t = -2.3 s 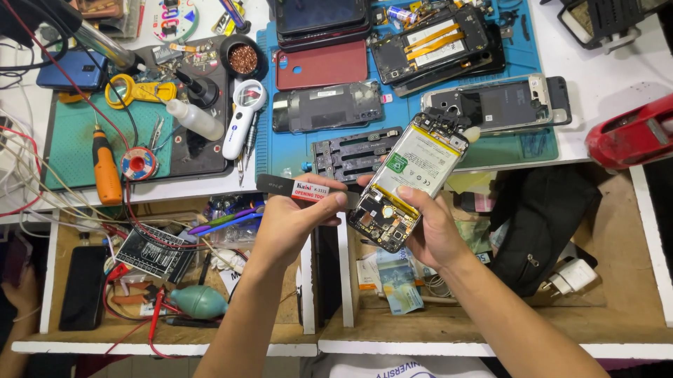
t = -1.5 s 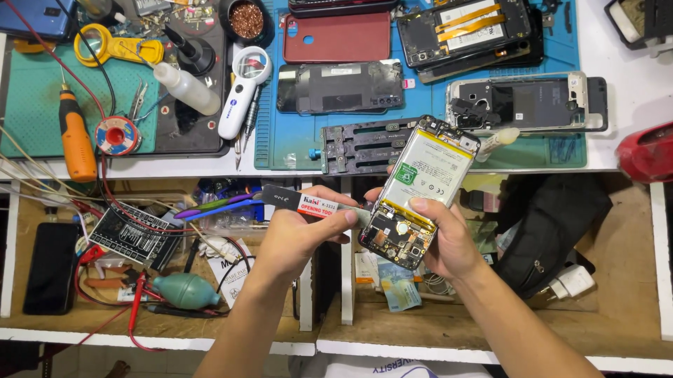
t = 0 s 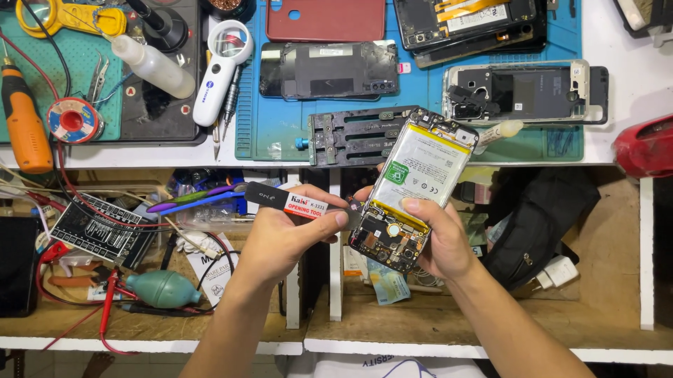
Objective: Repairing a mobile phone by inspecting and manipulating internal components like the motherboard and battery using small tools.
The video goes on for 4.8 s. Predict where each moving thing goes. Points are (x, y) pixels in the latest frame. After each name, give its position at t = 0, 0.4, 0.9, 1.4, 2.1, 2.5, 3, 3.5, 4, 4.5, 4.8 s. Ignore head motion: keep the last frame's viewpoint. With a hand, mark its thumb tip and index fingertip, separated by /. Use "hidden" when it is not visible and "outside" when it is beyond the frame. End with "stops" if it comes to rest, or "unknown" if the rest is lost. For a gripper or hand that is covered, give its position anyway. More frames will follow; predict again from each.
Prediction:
opened smartphone with exposed battery: (412, 189) (409, 192) (416, 192) (420, 200) (423, 199) (422, 196) (431, 199) stops
flat metal opening tool with red and white label: (298, 204) (297, 204) (294, 227) (300, 264) (295, 295) (272, 281) (331, 289) (365, 302) (363, 297) (359, 291) (365, 295)
left hand: (345, 217)/(341, 204) (344, 219)/(341, 206) (343, 234)/(341, 220) (355, 258)/(357, 243) (347, 258)/(346, 252) (297, 247)/(318, 237) (370, 243)/(361, 223) (365, 235)/(358, 225) (363, 232)/(355, 223) (358, 225)/(352, 220) (355, 227)/(354, 221)
right hand: (407, 203)/(382, 165) (405, 206)/(377, 169) (408, 219)/(379, 176) (414, 222)/(387, 182) (412, 218)/(390, 176) (412, 215)/(393, 173) (408, 219)/(393, 175) (407, 221)/(396, 176) (400, 218)/(391, 179) (405, 220)/(399, 174) (406, 221)/(396, 176)

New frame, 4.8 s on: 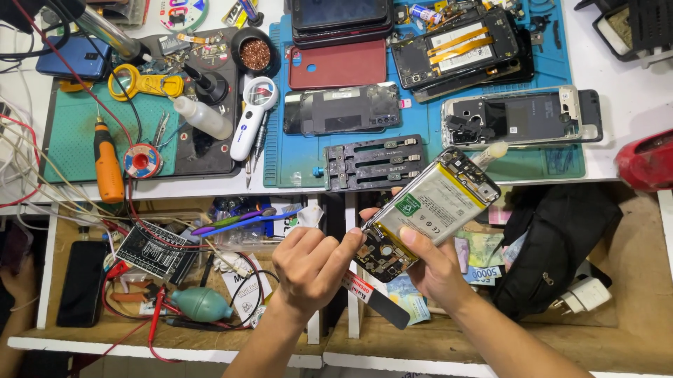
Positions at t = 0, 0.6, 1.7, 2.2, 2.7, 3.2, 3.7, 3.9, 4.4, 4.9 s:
flat metal opening tool with red and white label: (366, 293) (354, 306) (306, 252) (312, 275) (334, 253) (343, 251) (360, 254) (356, 255) (345, 249) (350, 254)
left hand: (357, 235)/(356, 230) (358, 254)/(351, 238) (341, 241)/(337, 229) (344, 248)/(341, 239) (350, 245)/(349, 230) (355, 245)/(355, 239) (356, 236)/(350, 238) (359, 237)/(356, 235) (355, 249)/(360, 237) (346, 240)/(353, 234)
right hand: (403, 231)/(396, 194) (408, 234)/(398, 198) (404, 232)/(390, 197) (403, 234)/(394, 197) (399, 243)/(395, 201) (396, 244)/(392, 205) (399, 248)/(394, 231) (398, 248)/(395, 222) (395, 240)/(390, 204) (399, 233)/(394, 198)

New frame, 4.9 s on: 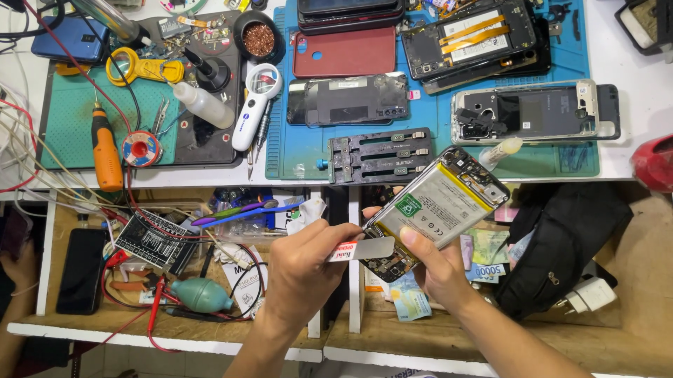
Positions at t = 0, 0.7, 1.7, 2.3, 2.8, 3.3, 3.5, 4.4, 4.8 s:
opened smartphone with exposed battery: (433, 213) (436, 211) (429, 205) (437, 199) (420, 212) (388, 201) (388, 197) (385, 207) (393, 201)
flat metal opening tool with red and white label: (352, 250) (349, 253) (363, 254) (262, 220) (255, 230) stops
left hand: (349, 236)/(357, 230) (362, 234)/(360, 228) (353, 216)/(354, 218) (233, 231)/(236, 230) (141, 261)/(145, 237) (196, 315)/(201, 288) (180, 284)/(173, 299) (239, 112)/(237, 98) (260, 126)/(240, 120)
right hand: (405, 231)/(400, 194) (415, 228)/(408, 188) (411, 220)/(410, 187) (416, 215)/(421, 173) (415, 216)/(416, 173) (381, 206)/(390, 157) (371, 207)/(385, 158) (368, 218)/(376, 178) (381, 211)/(381, 173)

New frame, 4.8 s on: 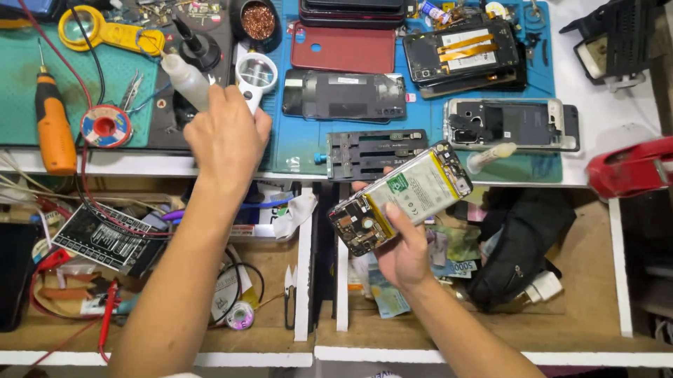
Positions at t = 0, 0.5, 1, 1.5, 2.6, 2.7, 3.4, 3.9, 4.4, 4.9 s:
opened smartphone with exposed battery: (401, 198) (420, 192) (418, 194) (411, 188) (408, 187) (408, 187) (407, 187) (407, 187) (409, 190) (409, 195)
white handheld magnifier: (250, 97) (338, 215) (330, 219) (329, 218) (330, 220) (330, 221) (331, 226) (332, 237) (322, 244) (271, 224)
left hand: (258, 114)/(237, 105) (338, 232)/(326, 204) (327, 229)/(320, 214) (320, 221)/(316, 220) (319, 227)/(316, 222) (318, 229)/(315, 223) (320, 230)/(317, 236) (321, 239)/(317, 252) (318, 247)/(317, 256) (319, 245)/(319, 262)
right hand: (391, 208)/(387, 171) (403, 204)/(404, 173) (402, 208)/(406, 180) (397, 200)/(402, 176) (395, 198)/(401, 174) (396, 198)/(400, 174) (395, 198)/(401, 175) (395, 198)/(400, 175) (398, 205)/(401, 182) (404, 207)/(402, 181)

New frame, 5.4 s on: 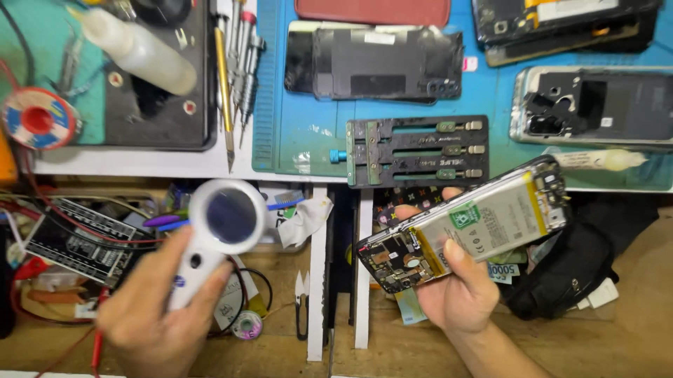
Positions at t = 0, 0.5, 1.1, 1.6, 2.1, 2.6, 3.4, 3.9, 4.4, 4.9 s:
opened smartphone with exposed battery: (464, 226) (458, 233) (471, 241) (475, 247) (477, 249) (476, 245) (481, 254) (465, 251) stops
white handheld magnifier: (208, 244) (204, 255) (219, 282) stops
left hand: (223, 266)/(184, 234) (255, 272)/(235, 241) (390, 279)/(391, 279) (382, 276)/(389, 276) (383, 277)/(389, 277) (385, 278)/(389, 278) (395, 288)/(397, 283) (377, 277)/(376, 272) (379, 278)/(377, 277) (386, 281)/(381, 283)
right hand: (446, 244)/(446, 193) (438, 257)/(437, 201) (439, 265)/(436, 207) (439, 271)/(439, 213) (440, 272)/(439, 214) (442, 269)/(439, 212) (440, 276)/(442, 219) (434, 281)/(425, 219) stops

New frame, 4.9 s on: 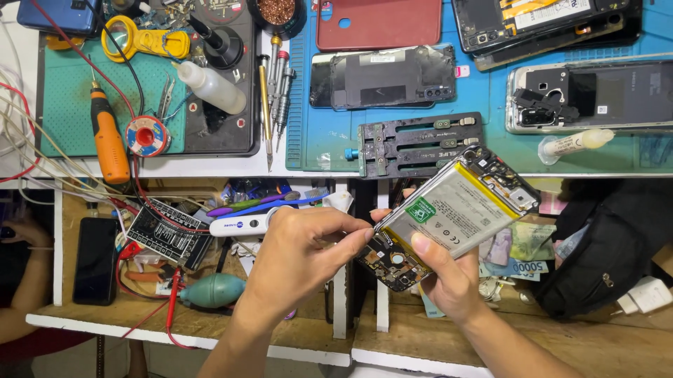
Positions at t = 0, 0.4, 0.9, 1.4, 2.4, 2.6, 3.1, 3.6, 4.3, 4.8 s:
left hand: (371, 232)/(369, 236) (372, 231)/(373, 235) (372, 237)/(370, 238) (371, 235)/(370, 240) (367, 239)/(370, 244) (366, 239)/(371, 244) (366, 241)/(369, 243) (365, 239)/(364, 244) (367, 232)/(356, 249) (369, 234)/(363, 241)

